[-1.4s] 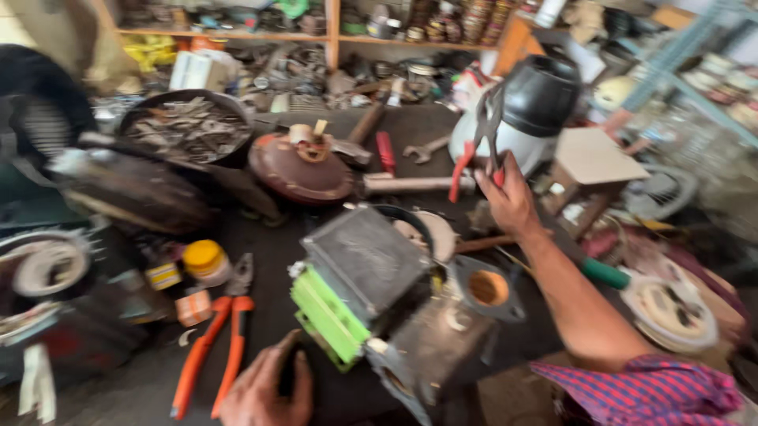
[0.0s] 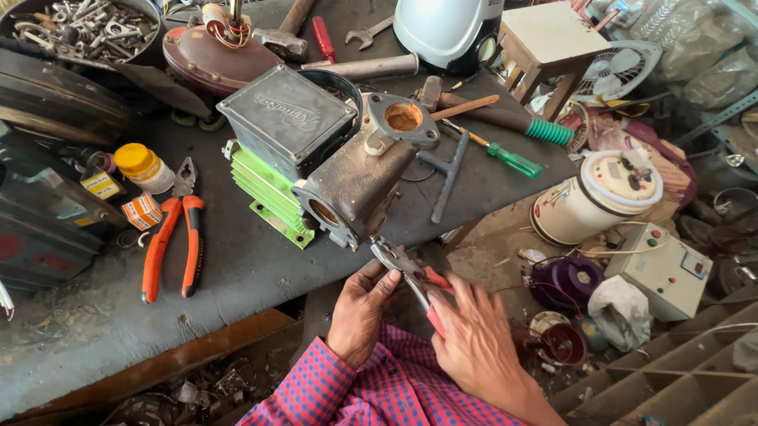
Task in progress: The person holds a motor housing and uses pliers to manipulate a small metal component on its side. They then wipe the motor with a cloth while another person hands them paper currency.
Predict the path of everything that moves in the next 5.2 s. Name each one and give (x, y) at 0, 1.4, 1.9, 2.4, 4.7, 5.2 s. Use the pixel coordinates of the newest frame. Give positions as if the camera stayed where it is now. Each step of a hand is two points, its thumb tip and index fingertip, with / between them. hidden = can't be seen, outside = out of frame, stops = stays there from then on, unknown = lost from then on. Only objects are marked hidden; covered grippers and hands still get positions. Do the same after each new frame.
red-handled pliers: (419, 284) (435, 282) (430, 285) (425, 283) hidden hidden
right hand: (440, 328)/(429, 284) (481, 299)/(460, 301) (470, 337)/(466, 328) (455, 347)/(464, 296) (439, 290)/(439, 274) (434, 293)/(434, 277)

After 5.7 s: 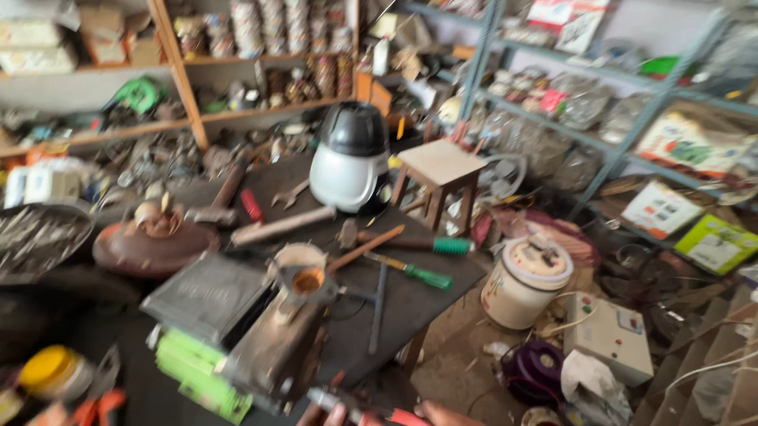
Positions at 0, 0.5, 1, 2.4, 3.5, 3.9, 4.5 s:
red-handled pliers: (377, 415) (388, 404) (397, 400) (393, 409) (388, 406) stops
left hand: (341, 405)/(343, 382) (356, 401)/(359, 376) (357, 399)/(364, 376) (353, 396)/(359, 371) (351, 390)/(354, 365) stops
right hand: outside/(410, 409) (434, 404)/(435, 380) (440, 412)/(441, 389) outside/(428, 422) (442, 415)/(423, 396) outside/(423, 408) outside/(434, 407)

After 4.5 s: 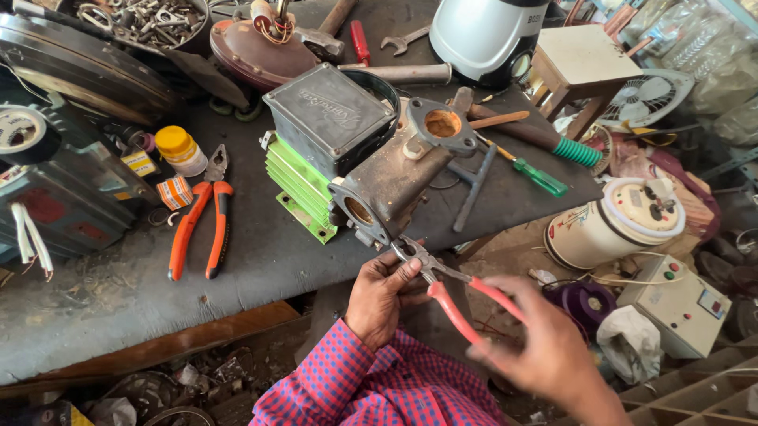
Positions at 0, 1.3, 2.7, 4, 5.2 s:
red-handled pliers: (448, 284) (453, 302) (474, 250) stops
left hand: (414, 261)/(421, 248) (434, 270)/(437, 251) (448, 222)/(456, 200) stops
right hand: (492, 327)/(492, 304) (491, 384)/(465, 363) (515, 316)/(518, 281) (532, 291)/(529, 246) (516, 312)/(497, 289)

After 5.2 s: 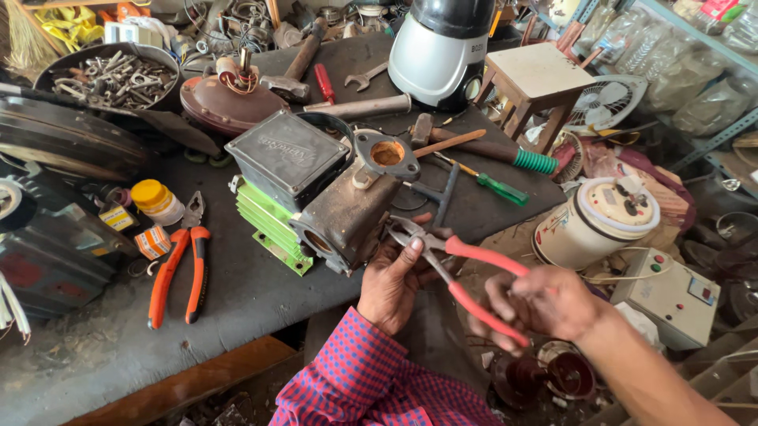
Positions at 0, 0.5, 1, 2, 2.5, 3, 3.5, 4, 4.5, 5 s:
right hand: (497, 320)/(478, 300) (490, 324)/(496, 279) (510, 283)/(500, 251) (490, 320)/(496, 272) (499, 281)/(487, 258) (494, 316)/(483, 284) (489, 325)/(500, 270) (504, 297)/(505, 249) (503, 291)/(483, 269) (501, 325)/(496, 277)

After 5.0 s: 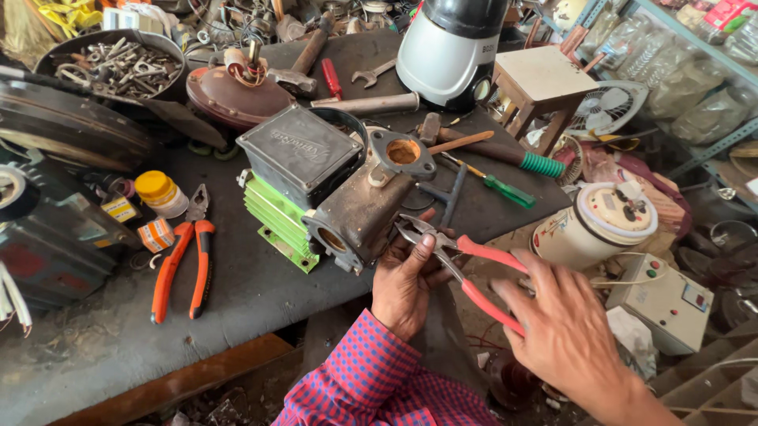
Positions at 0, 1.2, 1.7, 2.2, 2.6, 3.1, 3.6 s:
right hand: (505, 327)/(502, 280) (519, 275)/(500, 260) (497, 327)/(490, 271) (508, 312)/(486, 294) (506, 314)/(513, 270) (505, 296)/(484, 288) (506, 319)/(489, 268)

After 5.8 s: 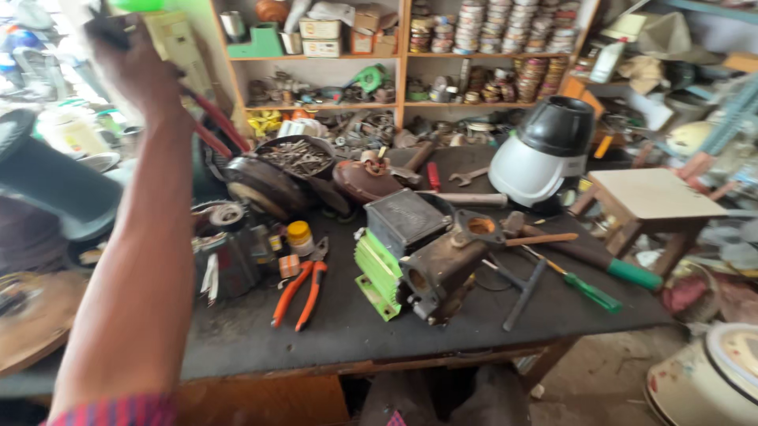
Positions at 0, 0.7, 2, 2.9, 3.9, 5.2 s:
red-handled pliers: (184, 101) (502, 410) (502, 394) (506, 395) stops
left hand: outside (501, 374)/(499, 340) (459, 343)/(480, 327) (461, 342)/(481, 323) (467, 341)/(482, 322) (469, 345)/(484, 327)
right hand: outside/(304, 404) outside/(522, 414) outside/(548, 408) outside outside outside

